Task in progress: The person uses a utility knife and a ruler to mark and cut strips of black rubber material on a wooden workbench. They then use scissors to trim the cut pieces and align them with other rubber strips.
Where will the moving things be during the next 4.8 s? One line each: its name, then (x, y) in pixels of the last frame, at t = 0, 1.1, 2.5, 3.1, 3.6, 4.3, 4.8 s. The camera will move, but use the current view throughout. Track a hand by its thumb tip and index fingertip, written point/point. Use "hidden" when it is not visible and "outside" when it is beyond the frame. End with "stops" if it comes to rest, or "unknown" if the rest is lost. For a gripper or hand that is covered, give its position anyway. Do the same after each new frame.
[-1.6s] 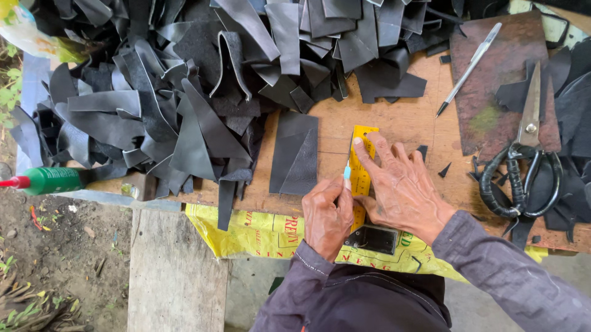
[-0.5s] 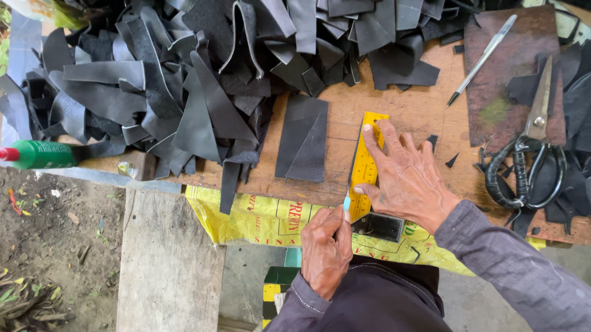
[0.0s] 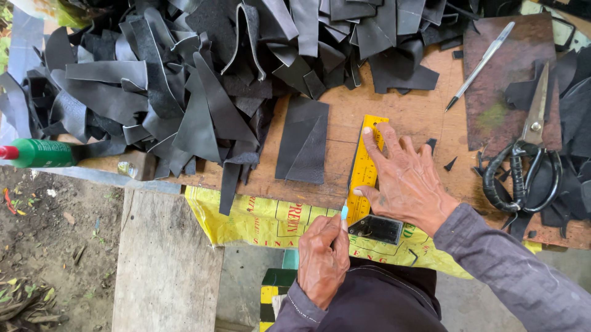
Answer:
light blue utility knife: (344, 214) (345, 171) (365, 135) (363, 141) (359, 165) (348, 211) (348, 224)
left hand: (343, 224)/(346, 215) (340, 180)/(344, 171) (362, 143)/(362, 142) (360, 150)/(358, 157) (357, 175)/(357, 179) (347, 222)/(347, 222) (345, 227)/(344, 227)
right hand: (361, 194)/(370, 132) (363, 192)/(371, 126) (369, 187)/(369, 122) stops

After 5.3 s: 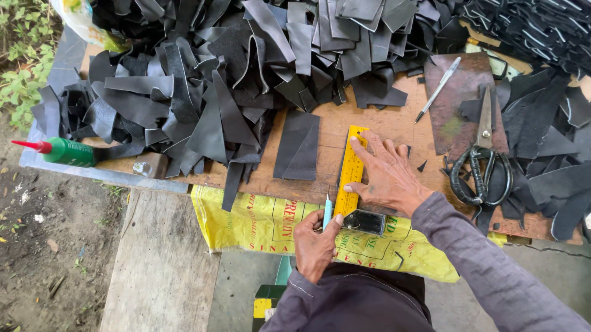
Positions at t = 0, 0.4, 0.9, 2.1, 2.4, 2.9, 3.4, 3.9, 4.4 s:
light blue utility knife: (328, 213) (257, 229) (251, 230) (328, 131) (343, 124) (335, 136) (325, 149) stops
yellow try-square ruler: (351, 172) (283, 172) (275, 176) (309, 126) (302, 147) stops
black-handled scissors: (483, 149) (483, 149) (483, 149) (483, 149) (483, 149) (489, 144) (495, 148) (497, 197) (373, 248)
long tapered black rubber strip: hidden (347, 158) (344, 164) (351, 153) (355, 161) (355, 161) (336, 150) (336, 153) (323, 148)
left hand: (339, 216)/(335, 216) (274, 231)/(271, 228) (267, 234)/(263, 230) (332, 141)/(321, 142) (349, 148)/(344, 129) (358, 138)/(369, 125) (311, 155)/(307, 151) (344, 186)/(344, 160) (340, 184)/(338, 153)
right hand: (349, 189)/(355, 138) (392, 192)/(393, 180) (348, 204)/(347, 144) (354, 204)/(349, 180) (433, 187)/(435, 180) (478, 187)/(504, 161) (507, 193)/(523, 168) (485, 268)/(473, 221) (358, 280)/(368, 270)

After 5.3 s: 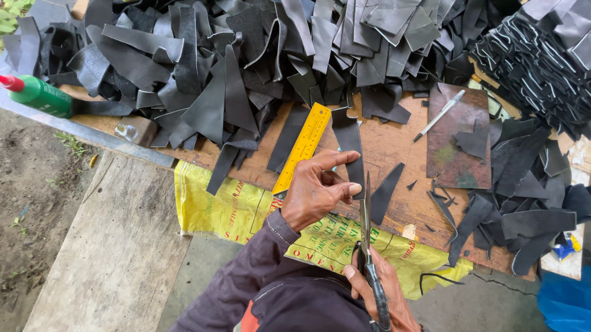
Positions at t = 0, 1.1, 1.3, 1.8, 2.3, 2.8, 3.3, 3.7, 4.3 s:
black-handled scissors: (366, 244) (369, 247) (368, 248) (376, 248) (377, 250) (378, 255) (379, 259) (379, 259) (421, 239)
long tapered black rubber strip: (351, 149) (356, 150) (355, 150) (372, 178) (375, 179) (378, 184) (379, 194) (378, 194) (450, 178)
left hand: (357, 189)/(358, 156) (360, 191)/(360, 159) (361, 182)/(362, 156) (371, 204)/(368, 154) (374, 200)/(369, 157) (374, 199)/(376, 151) (376, 210)/(376, 160) (377, 209)/(376, 160) (432, 195)/(448, 141)
right hand: (347, 267)/(357, 271) (356, 273)/(359, 276) (355, 272)/(359, 276) (356, 263)/(361, 263) (362, 265)/(364, 270) (361, 262)/(365, 265) (366, 260)/(366, 258) (365, 260)/(365, 262) (401, 234)/(403, 234)

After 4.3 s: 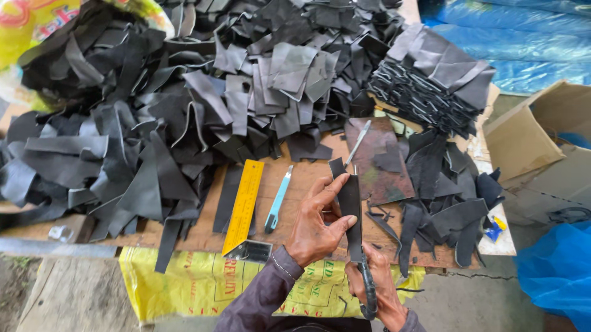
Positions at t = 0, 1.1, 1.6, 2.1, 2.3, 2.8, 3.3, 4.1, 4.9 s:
black-handled scissors: (363, 263) (409, 206) (397, 284) (347, 286) (351, 287) (380, 277) (407, 211) (406, 219) (406, 219)
long tapered black rubber strip: (351, 205) (303, 228) (316, 218) (331, 245) (336, 248) (324, 269) (290, 255) (281, 236) (313, 215)
triangular black rubber piece: (362, 229) (362, 229) (362, 229) (362, 229) (362, 229) (362, 229) (362, 229) (362, 229) (329, 223)
left hand: (351, 221)/(347, 174) (306, 209)/(308, 202) (315, 216)/(314, 203) (333, 241)/(322, 235) (338, 246)/(327, 242) (330, 256)/(322, 244) (286, 224)/(277, 219) (281, 225)/(277, 201) (312, 208)/(317, 184)
right hand: (349, 263)/(351, 263) (417, 228)/(434, 215) (380, 310)/(391, 305) (335, 315)/(342, 312) (339, 314)/(345, 313) (366, 293)/(372, 301) (398, 237)/(410, 219) (326, 253)/(334, 214) (331, 242)/(331, 212)

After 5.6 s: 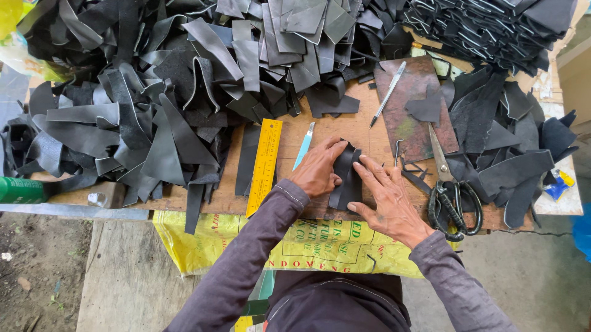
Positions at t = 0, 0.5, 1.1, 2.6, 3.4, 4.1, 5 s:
light blue utility knife: (304, 148) (304, 148) (304, 148) (304, 148) (297, 130) (222, 112) (222, 112)
long tapered black rubber strip: (341, 175) (338, 172) (339, 173) (339, 173) (340, 175) (339, 172) (336, 199)
triangular black rubber piece: (353, 185) (348, 184) (349, 185) (351, 180) (344, 182) (343, 175) (325, 174)
left hand: (335, 180)/(343, 142) (331, 180)/(342, 141) (331, 183)/(342, 141) (332, 191)/(342, 144) (295, 148)/(287, 146) (292, 137)/(287, 134) (328, 168)/(327, 169)
right hand: (351, 208)/(357, 164) (352, 214)/(353, 167) (356, 202)/(355, 169) (344, 201)/(348, 164) (337, 203)/(348, 162) (338, 203)/(350, 164) (351, 174)/(358, 160)

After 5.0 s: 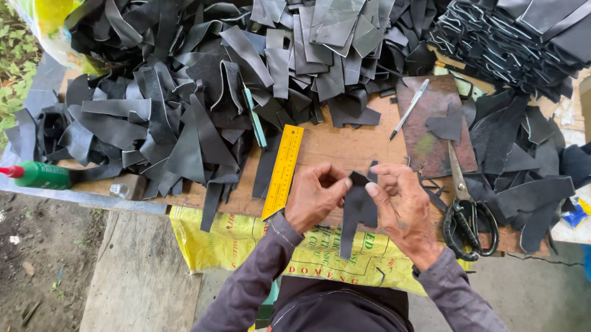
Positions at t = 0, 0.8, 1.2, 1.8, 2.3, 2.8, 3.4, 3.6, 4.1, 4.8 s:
long tapered black rubber strip: (353, 212) (344, 216) (347, 221) (344, 229) (351, 235) (348, 245) (347, 288) (341, 300) (347, 259) (352, 240)
left hand: (347, 181)/(345, 182) (343, 211)/(335, 203) (344, 213)/(334, 202) (350, 225)/(344, 223) (348, 235)/(345, 229) (344, 242)/(341, 238) (335, 288)/(336, 279) (332, 294)/(334, 286) (341, 261)/(336, 255) (345, 236)/(339, 229)
right hand: (370, 189)/(378, 176) (354, 212)/(352, 197) (358, 209)/(357, 204) (356, 227)/(353, 221) (363, 230)/(360, 219) (357, 247)/(353, 247) (350, 303)/(348, 296) (349, 312)/(347, 313) (355, 265)/(349, 261) (361, 248)/(356, 242)

